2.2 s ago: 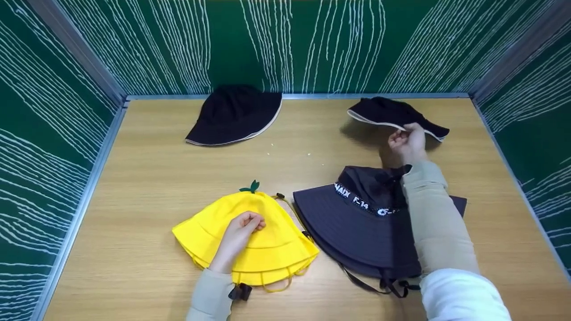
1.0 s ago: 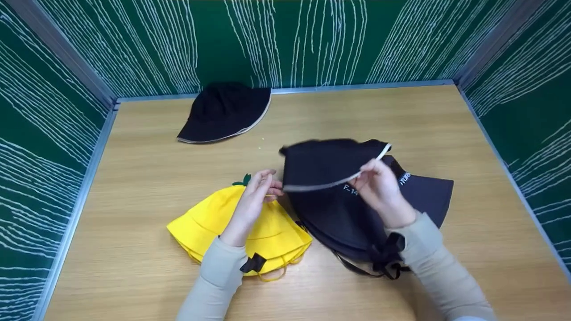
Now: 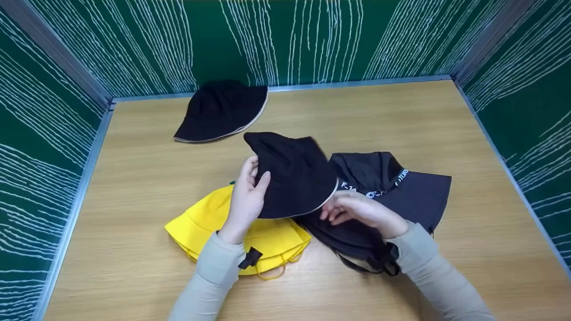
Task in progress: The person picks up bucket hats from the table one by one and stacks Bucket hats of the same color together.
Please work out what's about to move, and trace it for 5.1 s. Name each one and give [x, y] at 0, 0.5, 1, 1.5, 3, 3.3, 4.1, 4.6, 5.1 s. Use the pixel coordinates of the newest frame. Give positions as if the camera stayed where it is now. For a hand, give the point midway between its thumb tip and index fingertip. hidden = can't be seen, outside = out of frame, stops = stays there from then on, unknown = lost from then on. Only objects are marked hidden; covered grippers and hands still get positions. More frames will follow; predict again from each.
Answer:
black bucket hat with beige trim: [293, 175] [287, 185] [291, 223] [289, 192] [318, 180] [317, 170] [283, 129] [276, 138] [274, 130]
left hand: [278, 164] [283, 188] [284, 220] [270, 202] [279, 203] [276, 199] [227, 153] [224, 145] [228, 136]
right hand: [340, 203] [348, 157] [330, 186] [340, 170] [372, 143] [383, 137] [359, 131] [343, 149] [345, 131]

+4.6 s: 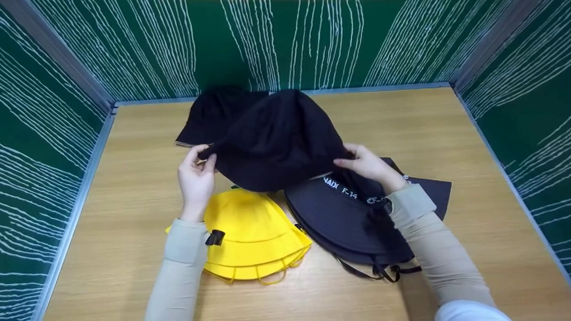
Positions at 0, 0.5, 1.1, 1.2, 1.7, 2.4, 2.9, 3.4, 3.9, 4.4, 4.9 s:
left hand: [226, 150] [230, 141] [235, 148] [235, 150] [233, 154] [229, 153] [214, 157] [189, 162] [185, 151] [191, 142] [199, 135]
right hand: [344, 154] [346, 137] [344, 135] [344, 137] [345, 142] [349, 141] [344, 149] [333, 191] [324, 213] stops

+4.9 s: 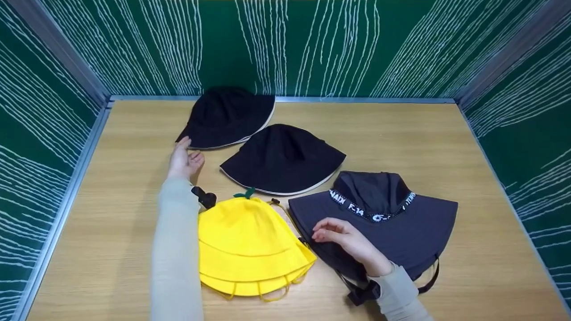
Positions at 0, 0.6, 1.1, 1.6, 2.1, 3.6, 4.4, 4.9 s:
black bucket hat with beige trim: [227, 118] [227, 118] [225, 116] [220, 118] [211, 116] [271, 149] [286, 170] [298, 185]
left hand: [201, 137] [202, 134] [207, 134] [207, 135] [202, 122] [262, 151] [245, 190] [232, 179]
right hand: [327, 229] [327, 229] [327, 230] [328, 230] [327, 229] [334, 167] [352, 164] [370, 175]

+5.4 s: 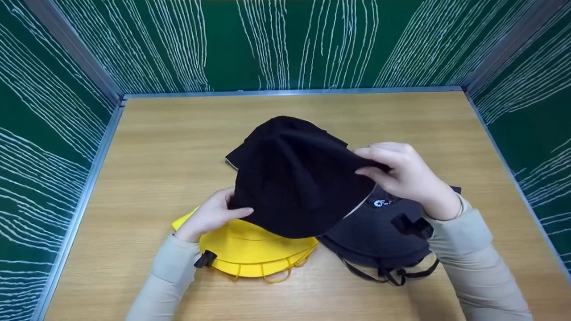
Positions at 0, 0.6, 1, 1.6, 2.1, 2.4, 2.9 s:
black bucket hat with beige trim: [299, 183] [287, 169] [285, 154] [287, 128] [283, 130] [282, 139] hidden
left hand: [266, 198] [248, 177] [240, 170] [237, 138] stops
right hand: [365, 163] [360, 166] [354, 161] [362, 128] [356, 125] [353, 134] unknown

